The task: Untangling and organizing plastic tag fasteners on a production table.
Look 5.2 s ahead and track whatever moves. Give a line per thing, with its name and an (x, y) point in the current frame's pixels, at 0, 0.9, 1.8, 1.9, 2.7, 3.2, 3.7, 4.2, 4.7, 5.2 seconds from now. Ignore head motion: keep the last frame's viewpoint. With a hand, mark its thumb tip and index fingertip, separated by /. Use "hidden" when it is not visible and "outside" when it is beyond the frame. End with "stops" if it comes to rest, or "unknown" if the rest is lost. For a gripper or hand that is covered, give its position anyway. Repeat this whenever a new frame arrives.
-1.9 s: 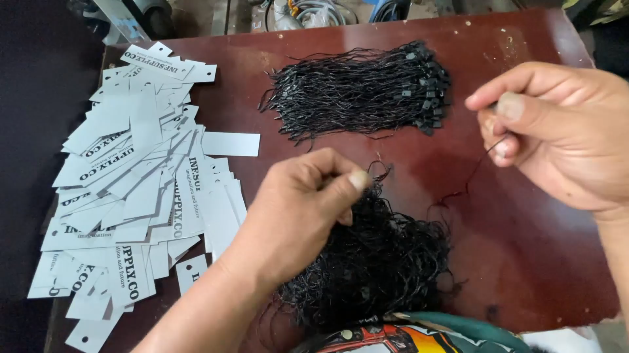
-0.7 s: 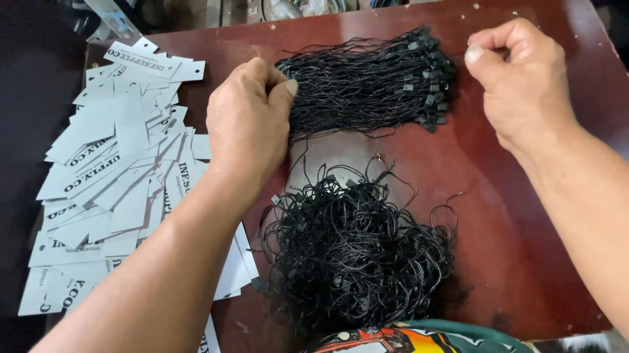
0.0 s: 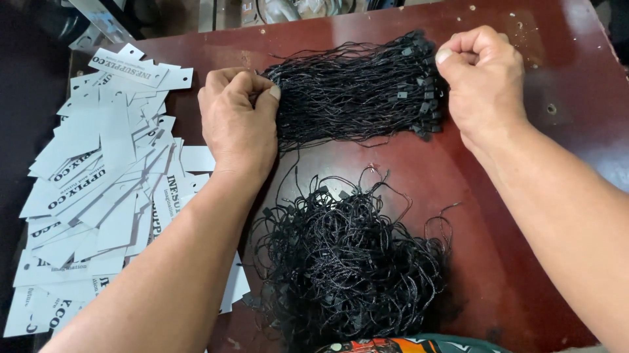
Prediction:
black string tag fastener: hidden hidden (446, 221) (449, 222) (417, 214) (433, 230) (417, 224) (446, 215) (429, 218) (423, 202)
left hand: (272, 90)/(274, 99) (290, 143)/(292, 126) (333, 231)/(337, 217) (343, 248)/(344, 212) (370, 255)/(379, 245) (413, 262)/(419, 231) (377, 246)/(371, 212) (397, 231)/(387, 246) (401, 248)/(406, 256) (417, 246)/(411, 269)
right hand: (443, 56)/(442, 56) (460, 159)/(451, 148) (462, 220)/(455, 201) (464, 220)/(463, 211) (436, 221)/(447, 215) (452, 243)/(439, 229) (440, 221)/(448, 225) (443, 152)/(442, 156) (458, 189)/(446, 192) (450, 159)/(454, 159)

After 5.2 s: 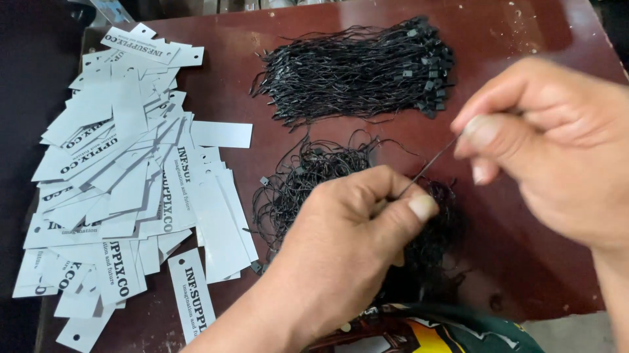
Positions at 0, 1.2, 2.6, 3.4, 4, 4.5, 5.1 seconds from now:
black string tag fastener: (432, 162) (366, 50) (361, 60) hidden hidden hidden hidden
black string tag fastener: hidden hidden hidden hidden (397, 168) (418, 178) (420, 178)
left hand: (428, 202)/(421, 225) (286, 58)/(290, 65) (275, 73)/(277, 51) (370, 222)/(352, 233) (357, 184)/(344, 193) (369, 209)/(358, 203) (351, 208)/(366, 194)
right hand: (459, 122)/(462, 122) (448, 37)/(450, 34) (456, 62)/(449, 52) (403, 184)/(392, 183) (411, 153)/(416, 164) (433, 154)/(416, 150) (440, 163)/(425, 159)

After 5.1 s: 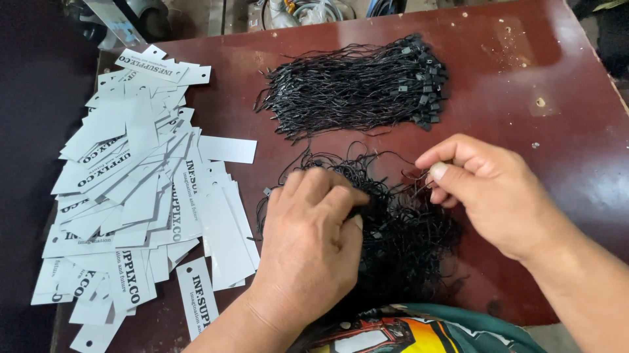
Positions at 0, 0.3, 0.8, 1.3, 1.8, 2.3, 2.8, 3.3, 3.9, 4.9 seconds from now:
black string tag fastener: (415, 186) (416, 176) (410, 178) (383, 184) (378, 196) (392, 193) (432, 189) (446, 184) (402, 206) (397, 194)
left hand: (347, 218)/(361, 204) (425, 199)/(420, 156) (408, 190)/(397, 202) (351, 168)/(344, 187) (346, 198)/(343, 211) (345, 199)/(346, 210) (360, 200)/(337, 153) (444, 215)/(432, 227) (377, 232)/(384, 242) (425, 211)/(414, 161)
right hand: (434, 172)/(420, 168) (429, 161)/(419, 156) (408, 147)/(400, 138) (413, 201)/(399, 187) (403, 195)/(407, 197) (416, 190)/(410, 186) (452, 176)/(440, 172) (457, 160)/(442, 149) (418, 185)/(405, 175) (405, 192)/(395, 170)

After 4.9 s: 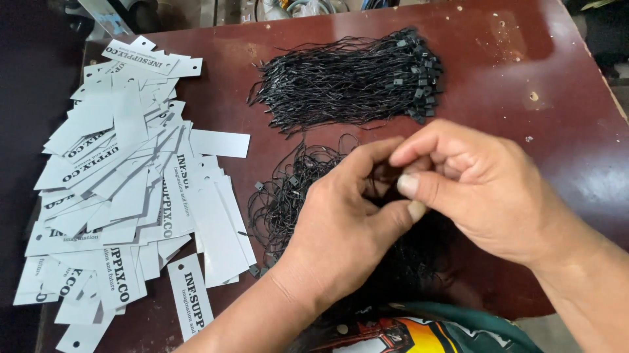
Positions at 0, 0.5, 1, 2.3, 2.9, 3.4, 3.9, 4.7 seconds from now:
black string tag fastener: (395, 188) (399, 181) (407, 177) (452, 114) (364, 70) (358, 64) (357, 63) outside
left hand: (423, 205)/(412, 154) (362, 167)/(360, 176) (352, 178)/(348, 190) (382, 171)/(382, 186) (280, 78)/(280, 91) (277, 69)/(280, 75) (270, 71)/(272, 74) unknown
right hand: (403, 186)/(393, 164) (427, 185)/(436, 172) (440, 167)/(462, 156) (529, 53)/(529, 49) (447, 58)/(453, 54) (439, 55)/(438, 51) (439, 50)/(438, 50) (415, 13)/(402, 28)

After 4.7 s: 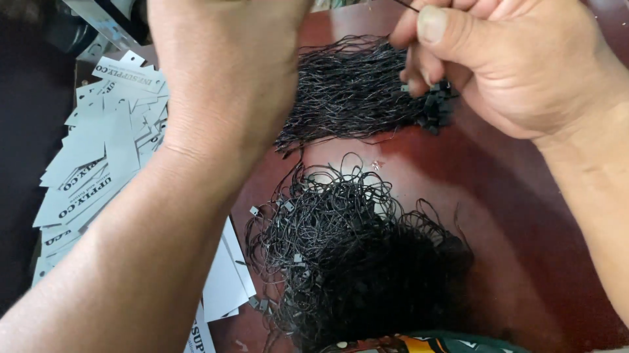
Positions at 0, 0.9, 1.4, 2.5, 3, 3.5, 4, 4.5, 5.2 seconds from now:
black string tag fastener: (393, 3) (389, 91) (347, 84) (361, 73) (362, 67) (361, 67) hidden hidden hidden
right hand: (417, 24)/(403, 41) (393, 114)/(382, 115) (453, 75)/(437, 76) (449, 58)/(446, 53) (453, 51)/(449, 45) (458, 51)/(452, 49) (486, 50)/(476, 38) (431, 260)/(424, 243) (446, 217)/(434, 210)

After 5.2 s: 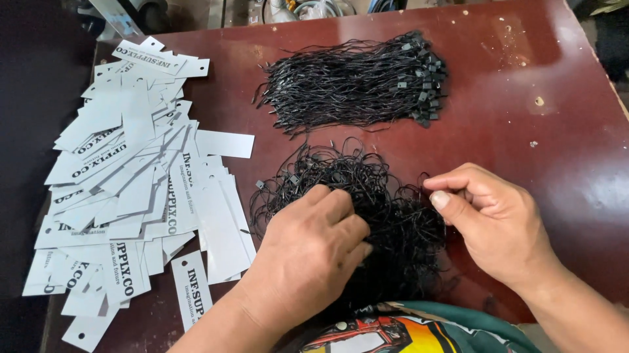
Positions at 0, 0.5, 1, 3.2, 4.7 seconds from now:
black string tag fastener: (423, 196) (383, 181) (399, 173) (355, 60) hidden
left hand: (373, 238)/(351, 245) (377, 188)/(377, 166) (340, 197)/(366, 170) (273, 64)/(280, 66) (348, 208)/(339, 202)
right hand: (437, 196)/(426, 190) (390, 192)/(387, 165) (424, 153)/(422, 157) unknown

